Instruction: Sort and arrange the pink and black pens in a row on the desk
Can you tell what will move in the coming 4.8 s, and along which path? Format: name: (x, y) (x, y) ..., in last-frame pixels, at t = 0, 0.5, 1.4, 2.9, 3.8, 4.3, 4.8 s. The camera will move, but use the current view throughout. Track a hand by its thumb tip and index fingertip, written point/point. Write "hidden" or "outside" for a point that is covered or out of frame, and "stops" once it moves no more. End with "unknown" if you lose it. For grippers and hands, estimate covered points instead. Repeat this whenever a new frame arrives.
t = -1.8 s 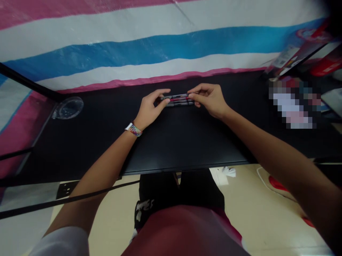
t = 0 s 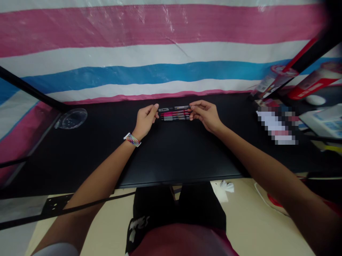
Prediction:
left hand: (159, 103)/(158, 117) (159, 107)/(158, 106) (166, 112)/(163, 108) (164, 110)/(165, 107) (166, 110)/(167, 107) (167, 110)/(168, 107) (163, 107)/(165, 104)
right hand: (190, 107)/(191, 105) (195, 103)/(197, 102) (191, 108)/(191, 107) (196, 106)/(186, 103) (195, 106)/(190, 103) (197, 105)/(190, 102) (189, 105)/(184, 103)

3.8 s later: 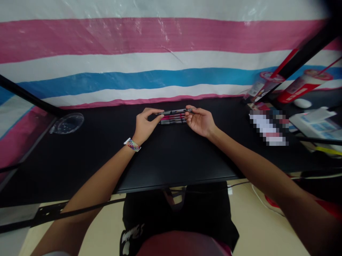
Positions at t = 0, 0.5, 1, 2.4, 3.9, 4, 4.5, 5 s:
black pen: (173, 123) (173, 123) (173, 123) (173, 123) (173, 119) (173, 116) stops
left hand: (163, 115)/(164, 112) (164, 115)/(165, 112) (160, 111)/(162, 109) (162, 111)/(165, 105) (171, 120)/(172, 119) (168, 117)/(170, 116) (166, 116)/(169, 113) (168, 118)/(170, 116)
right hand: (191, 111)/(186, 108) (193, 110)/(186, 107) (185, 110)/(181, 107) (186, 116)/(181, 104) (179, 120)/(175, 118) (180, 117)/(177, 116) (184, 112)/(184, 112) (183, 114)/(184, 113)

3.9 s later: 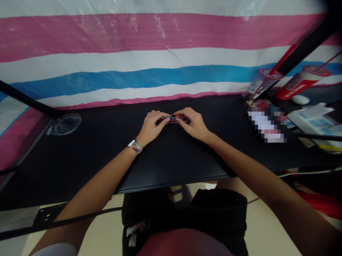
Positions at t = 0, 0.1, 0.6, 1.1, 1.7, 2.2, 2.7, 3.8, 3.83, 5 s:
black pen: (172, 118) (171, 115) (173, 113) (173, 115) (174, 115) (173, 116) (173, 116) (170, 111) stops
left hand: (170, 119)/(171, 119) (167, 116)/(169, 115) (165, 115)/(167, 112) (166, 118)/(169, 116) (168, 118)/(169, 115) (167, 121)/(169, 119) (163, 115)/(163, 124) (156, 107)/(155, 116) (155, 107)/(155, 116) (161, 113)/(159, 110)
right hand: (178, 119)/(174, 117) (179, 116)/(176, 115) (182, 111)/(183, 111) (182, 113)/(183, 112) (182, 113)/(183, 113) (180, 114)/(182, 114) (181, 114)/(182, 112) (185, 110)/(185, 109) stops

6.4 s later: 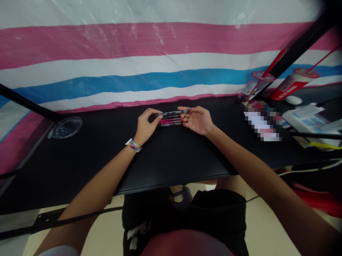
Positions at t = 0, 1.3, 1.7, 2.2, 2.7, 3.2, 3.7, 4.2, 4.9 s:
right hand: (190, 109)/(179, 108) (190, 108)/(183, 105) (191, 106)/(182, 105) (189, 108)/(184, 106) (181, 110)/(179, 108) (181, 110)/(180, 111) (181, 110)/(179, 112) (187, 108)/(181, 107) (182, 107)/(179, 111)

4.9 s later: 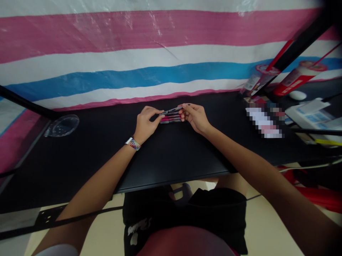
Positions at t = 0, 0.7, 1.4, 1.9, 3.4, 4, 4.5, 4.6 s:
black pen: (173, 110) (170, 110) (172, 119) stops
black pen: (172, 122) (172, 122) (172, 122) (172, 122) (172, 117) (170, 105) stops
left hand: (164, 115)/(164, 113) (159, 111)/(164, 108) (156, 112)/(162, 106) (158, 110)/(158, 103) (167, 115)/(169, 115) (159, 106)/(160, 104) (162, 109)/(163, 106) (162, 109)/(163, 105)
right hand: (181, 103)/(179, 107) (184, 109)/(177, 108) (186, 110)/(178, 103) (184, 112)/(179, 102) (180, 118)/(176, 119) (180, 103)/(179, 105) stops

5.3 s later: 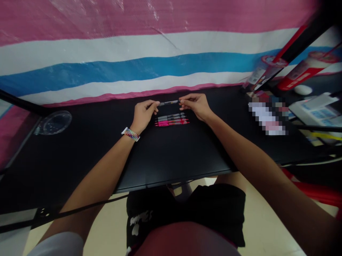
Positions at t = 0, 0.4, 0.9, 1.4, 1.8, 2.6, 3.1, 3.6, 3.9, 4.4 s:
left hand: (159, 101)/(160, 109) (156, 97)/(157, 106) (159, 101)/(153, 104) (159, 102)/(153, 101) (151, 95)/(150, 105) (155, 99)/(155, 107) (159, 103)/(154, 88) (158, 101)/(159, 109) stops
right hand: (179, 101)/(181, 100) (180, 99)/(182, 98) (182, 98)/(183, 98) (182, 97)/(184, 98) (186, 96)/(188, 94) (182, 102)/(183, 99) (183, 100)/(184, 98) (183, 101)/(184, 98) (183, 101)/(185, 98) (188, 96)/(181, 94)

